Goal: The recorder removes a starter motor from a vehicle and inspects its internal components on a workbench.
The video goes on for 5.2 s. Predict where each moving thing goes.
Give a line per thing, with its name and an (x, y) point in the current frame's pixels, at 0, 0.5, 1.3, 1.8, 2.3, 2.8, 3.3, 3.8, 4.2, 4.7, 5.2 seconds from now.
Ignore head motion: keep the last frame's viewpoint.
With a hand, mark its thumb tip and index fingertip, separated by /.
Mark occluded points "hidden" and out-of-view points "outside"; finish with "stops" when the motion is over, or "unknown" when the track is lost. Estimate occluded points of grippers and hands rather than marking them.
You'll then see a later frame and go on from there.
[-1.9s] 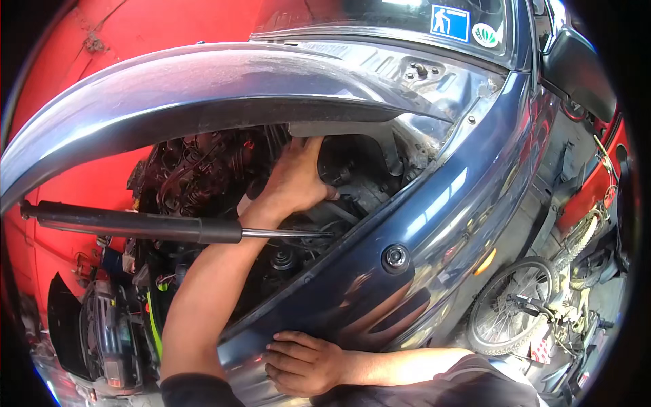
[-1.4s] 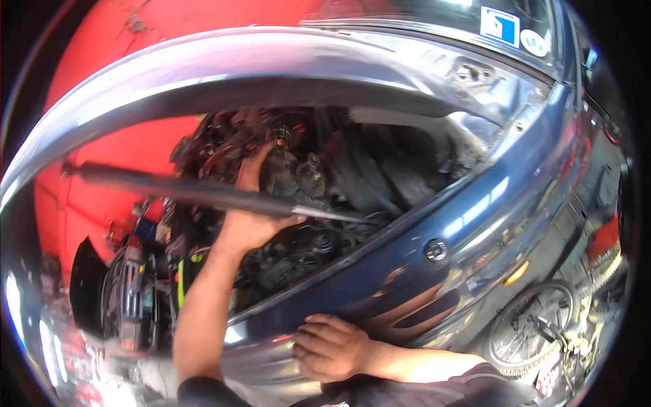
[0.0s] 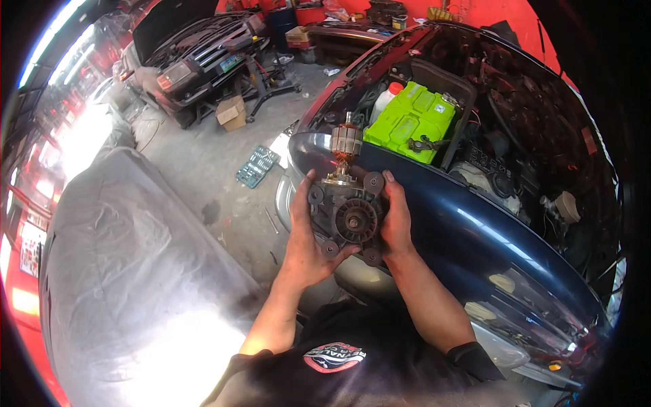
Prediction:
starter motor with exposed copper armature: (348, 201) (320, 232) (231, 163) (217, 178) (190, 154) (184, 133) (191, 108) (200, 94) stops
left hand: (363, 255)/(302, 178) (292, 215)/(280, 187) (203, 152)/(221, 147) (199, 180)/(196, 168) (178, 159)/(173, 148) (177, 123)/(178, 119) (187, 100)/(185, 96) (193, 90)/(193, 87) (193, 100)/(192, 96) (194, 104)/(195, 105) (193, 104)/(193, 103)
right hand: (385, 172)/(350, 172) (347, 223)/(328, 206) (244, 174)/(255, 165) (225, 202)/(245, 167) (197, 176)/(207, 143) (186, 146)/(201, 137) (193, 120)/(204, 108) (195, 107)/(213, 91) stops

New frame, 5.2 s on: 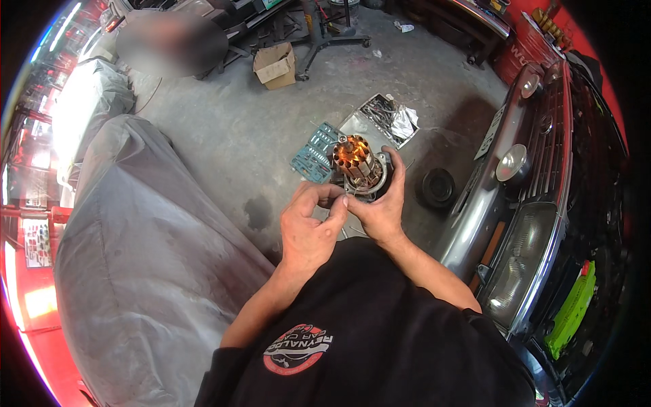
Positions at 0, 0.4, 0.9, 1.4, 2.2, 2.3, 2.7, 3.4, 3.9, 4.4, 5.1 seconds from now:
starter motor with exposed copper armature: (363, 172) (361, 171) (360, 172) (360, 167) (363, 166) (365, 164) (364, 165) (350, 172) (293, 168) (278, 147) (293, 56)
left hand: (341, 200)/(337, 193) (338, 207)/(336, 198) (336, 207)/(337, 200) (336, 197)/(334, 187) (343, 181)/(339, 171) (341, 179)/(338, 168) (335, 188)/(328, 167) (320, 190)/(305, 159) (270, 181)/(256, 157) (229, 142)/(224, 135) (245, 49)/(246, 47)
right hand: (339, 194)/(385, 147) (337, 192)/(384, 148) (336, 195)/(383, 151) (338, 192)/(383, 156) (341, 192)/(375, 152) (343, 190)/(373, 153) (347, 186)/(370, 157) (336, 195)/(348, 164) (291, 192)/(294, 168) (268, 166)/(279, 131) (286, 65)/(290, 48)

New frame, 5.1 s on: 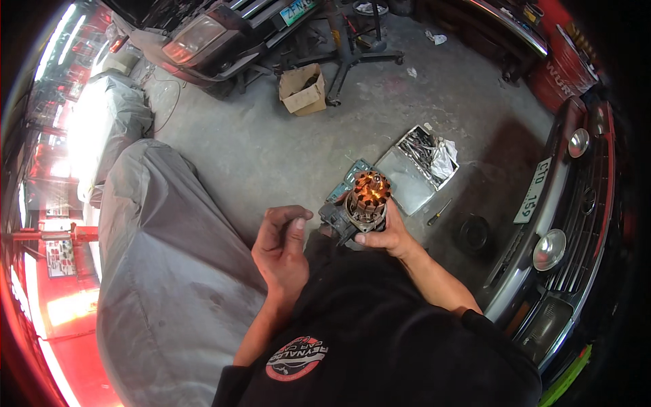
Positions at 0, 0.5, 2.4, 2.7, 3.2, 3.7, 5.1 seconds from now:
starter motor with exposed copper armature: (363, 208) (301, 120) outside (516, 1) (554, 21) hidden hidden
left hand: (299, 218)/(301, 215) (242, 123)/(248, 116) outside outside (498, 9)/(496, 9) (567, 33)/(566, 33) unknown
right hand: (357, 239)/(353, 178) (292, 137)/(302, 112) outside outside/(525, 9) (549, 15)/(559, 28) unknown

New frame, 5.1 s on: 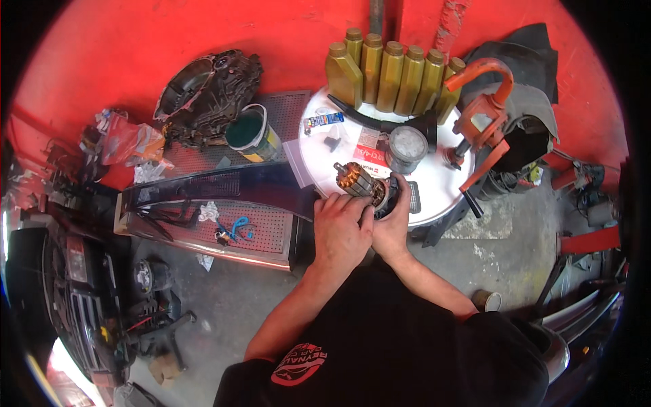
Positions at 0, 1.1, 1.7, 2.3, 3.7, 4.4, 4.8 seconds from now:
starter motor with exposed copper armature: (369, 188) (369, 178) (376, 184) (369, 187) (358, 216) (363, 222) (353, 230)
left hand: (369, 211)/(367, 200) (368, 195)/(363, 190) (373, 197)/(370, 193) (365, 202)/(363, 199) (352, 200)/(349, 192) (350, 211)/(347, 206) (341, 219)/(340, 212)
right hand: (357, 208)/(395, 174) (363, 195)/(391, 162) (369, 200)/(398, 167) (363, 203)/(389, 169) (356, 238)/(366, 184) (359, 243)/(363, 191) (360, 246)/(353, 195)

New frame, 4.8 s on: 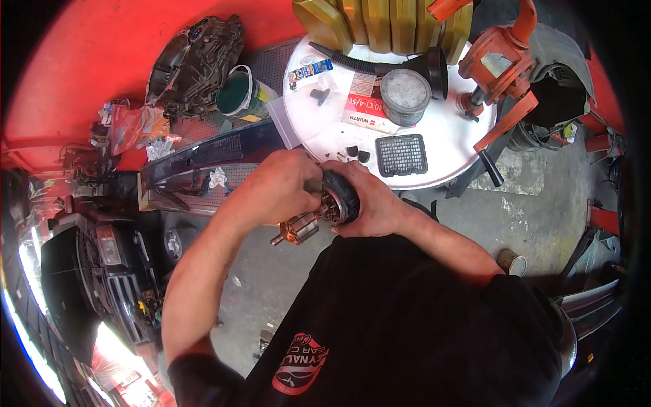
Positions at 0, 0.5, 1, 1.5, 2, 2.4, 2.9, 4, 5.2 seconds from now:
starter motor with exposed copper armature: (325, 209) (345, 229) (387, 204) (386, 219) (369, 224) (368, 224) (364, 223) (361, 229) (368, 217)
left hand: (309, 197)/(308, 188) (307, 228)/(329, 210) (353, 209)/(360, 201) (357, 226)/(358, 212) (343, 229)/(345, 214) (346, 230)/(343, 216) (343, 230)/(348, 208) (337, 234)/(344, 214) (347, 227)/(344, 205)
right hand: (338, 225)/(326, 165) (366, 256)/(318, 189) (428, 206)/(339, 197) (410, 213)/(347, 191) (397, 219)/(337, 216) (399, 220)/(339, 216) (386, 219)/(334, 212) (377, 225)/(340, 232) (389, 205)/(360, 179)

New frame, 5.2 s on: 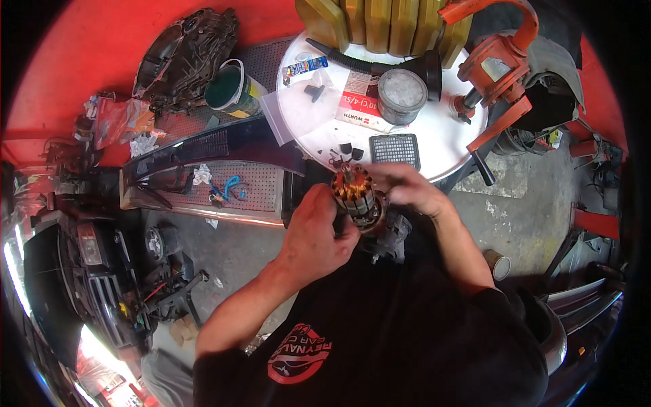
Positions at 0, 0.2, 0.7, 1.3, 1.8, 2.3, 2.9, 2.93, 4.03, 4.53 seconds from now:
starter motor with exposed copper armature: (367, 212) (370, 211) (374, 212) (376, 208) (378, 210) (380, 215) (373, 216) (374, 216) (384, 214) (365, 220)
left hand: (346, 221)/(344, 199) (349, 216)/(350, 189) (354, 220)/(353, 197) (353, 216)/(354, 201) (357, 216)/(352, 208) (356, 219)/(351, 212) (354, 220)/(348, 213) (354, 221)/(348, 213) (358, 221)/(353, 215) (339, 232)/(345, 210)
right hand: (389, 198)/(357, 174) (389, 202)/(364, 138) (370, 210)/(354, 160) (380, 207)/(355, 143) (386, 208)/(362, 137) (396, 196)/(382, 103) (393, 194)/(385, 125) (395, 193)/(386, 123) (387, 204)/(372, 141) (384, 248)/(359, 181)

